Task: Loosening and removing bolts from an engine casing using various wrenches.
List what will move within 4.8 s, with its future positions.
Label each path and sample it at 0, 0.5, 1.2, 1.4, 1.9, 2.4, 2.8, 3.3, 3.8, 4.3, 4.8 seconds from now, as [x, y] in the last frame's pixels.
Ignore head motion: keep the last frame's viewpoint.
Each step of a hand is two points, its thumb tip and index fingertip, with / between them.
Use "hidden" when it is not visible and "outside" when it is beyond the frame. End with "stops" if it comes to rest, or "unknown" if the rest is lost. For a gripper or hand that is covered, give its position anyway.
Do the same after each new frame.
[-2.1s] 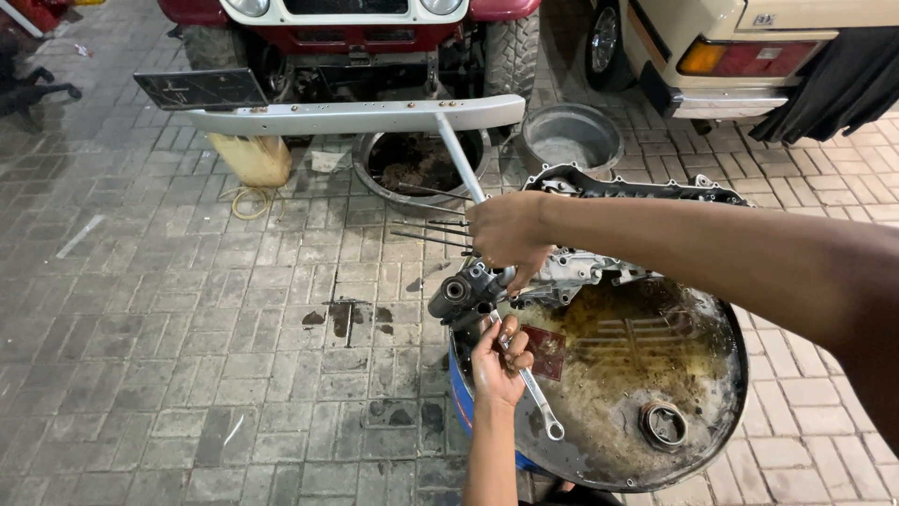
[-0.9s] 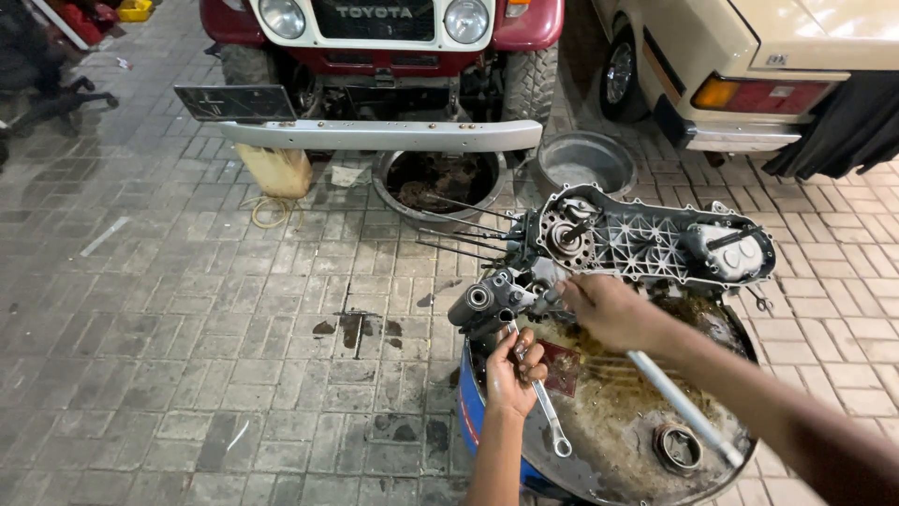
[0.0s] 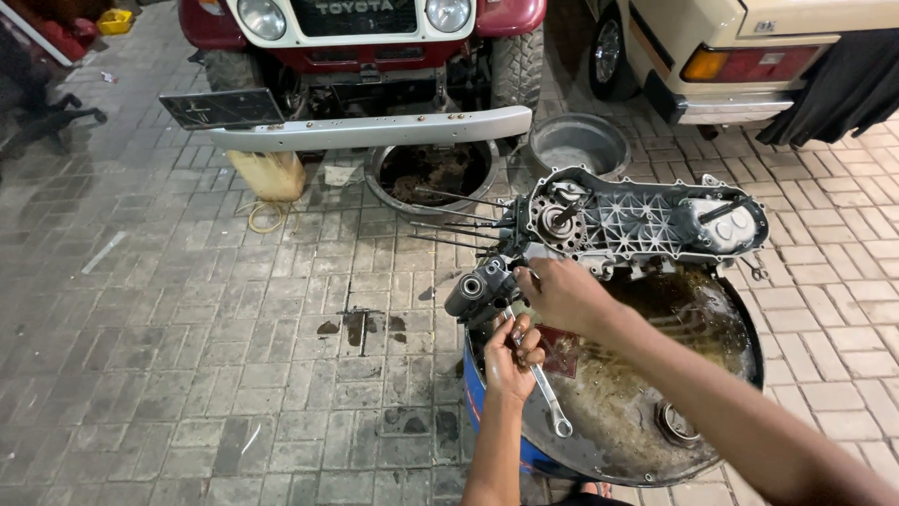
L-shaped socket wrench: [597, 316] [543, 207] [616, 313] [612, 335] [542, 362] [578, 365] [604, 260] [519, 202] [606, 372] [611, 413] [575, 361]
right hand: [516, 283]/[533, 299] [525, 281]/[541, 263] [540, 263]/[553, 293] [535, 272]/[554, 300] [524, 278]/[519, 301] [509, 286]/[524, 301] [509, 281]/[534, 282] [520, 290]/[525, 271] [550, 294]/[558, 320] [600, 372]/[584, 397] [542, 291]/[538, 325]

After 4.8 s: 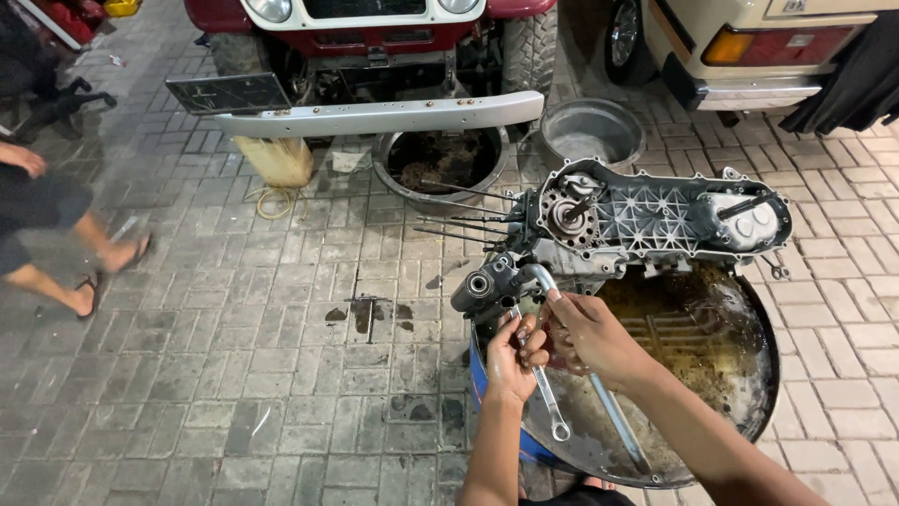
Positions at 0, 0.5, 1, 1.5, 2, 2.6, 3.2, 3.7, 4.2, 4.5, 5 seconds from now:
L-shaped socket wrench: [587, 363] [553, 376] [611, 281] [549, 206] [518, 192] [624, 307] [580, 364] [573, 357] [590, 234] [568, 217] [565, 208]
right hand: [555, 289]/[550, 325] [539, 290]/[523, 320] [560, 285]/[580, 293] [535, 230]/[536, 221] [535, 232]/[510, 223] [589, 287]/[581, 299] [550, 308]/[542, 318] [547, 312]/[541, 326] [564, 264]/[550, 248] [566, 253]/[533, 231] [571, 250]/[543, 234]

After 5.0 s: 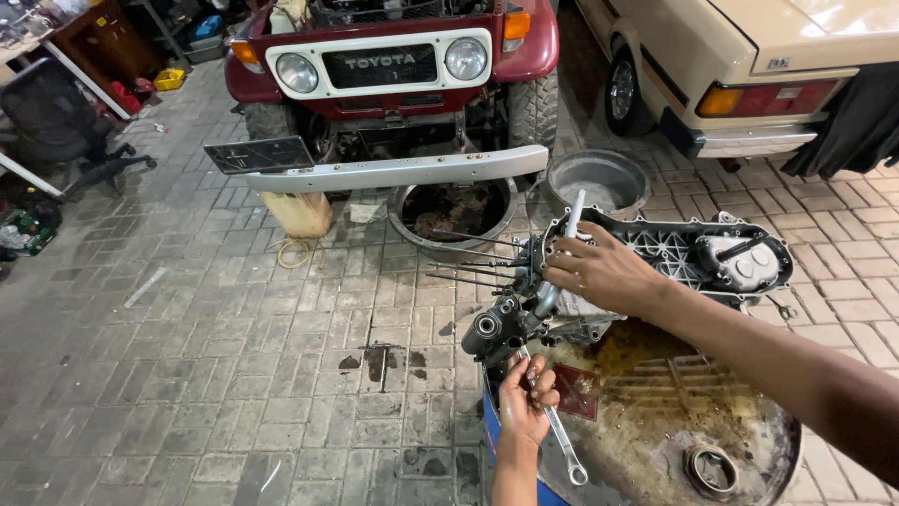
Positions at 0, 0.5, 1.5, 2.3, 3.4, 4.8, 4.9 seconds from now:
L-shaped socket wrench: [563, 253] [641, 305] [617, 435] [598, 400] [530, 409] [558, 254] [540, 246]
right hand: [572, 293]/[543, 278] [642, 318]/[629, 316] [604, 445]/[588, 458] [580, 382]/[568, 393] [525, 387]/[510, 381] [561, 264]/[553, 259] [540, 260]/[532, 255]

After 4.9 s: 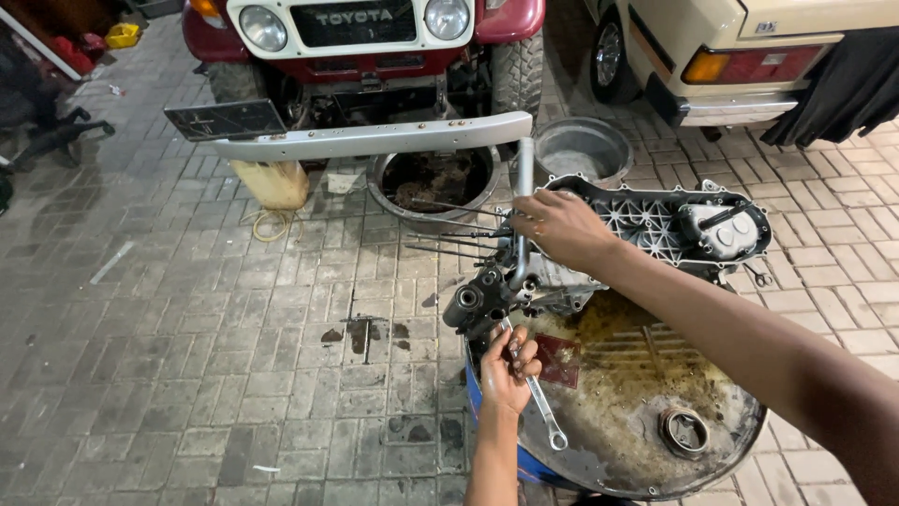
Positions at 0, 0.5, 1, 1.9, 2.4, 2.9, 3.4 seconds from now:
L-shaped socket wrench: [523, 214] [432, 247] [424, 252] [477, 258] [620, 323] [567, 360] [544, 373]
right hand: [522, 228]/[514, 223] [475, 260]/[456, 267] [476, 264]/[460, 260] [481, 273]/[483, 267] [597, 317]/[593, 336] [546, 333]/[551, 358] [524, 335]/[503, 332]

